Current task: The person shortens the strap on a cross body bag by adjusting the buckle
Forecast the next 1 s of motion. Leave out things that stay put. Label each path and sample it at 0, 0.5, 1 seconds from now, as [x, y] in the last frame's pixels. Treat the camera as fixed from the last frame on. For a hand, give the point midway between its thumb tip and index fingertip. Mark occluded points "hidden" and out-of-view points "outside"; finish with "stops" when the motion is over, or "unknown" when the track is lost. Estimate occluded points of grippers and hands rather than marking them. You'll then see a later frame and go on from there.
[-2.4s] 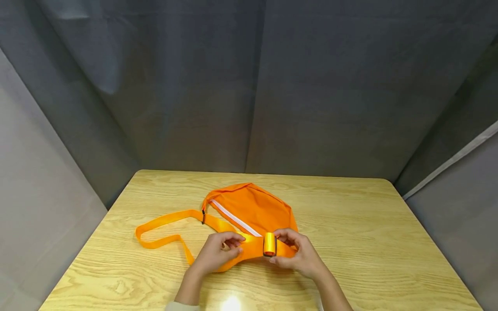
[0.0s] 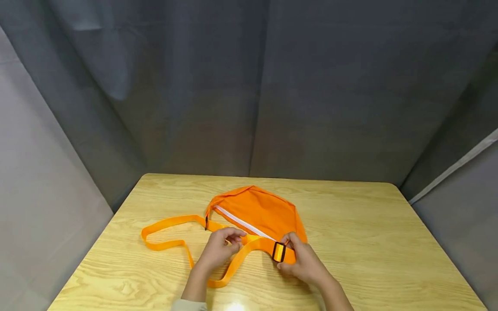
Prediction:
left hand: [251, 237] [242, 229] [224, 210]
right hand: [286, 252] [282, 251] [267, 240]

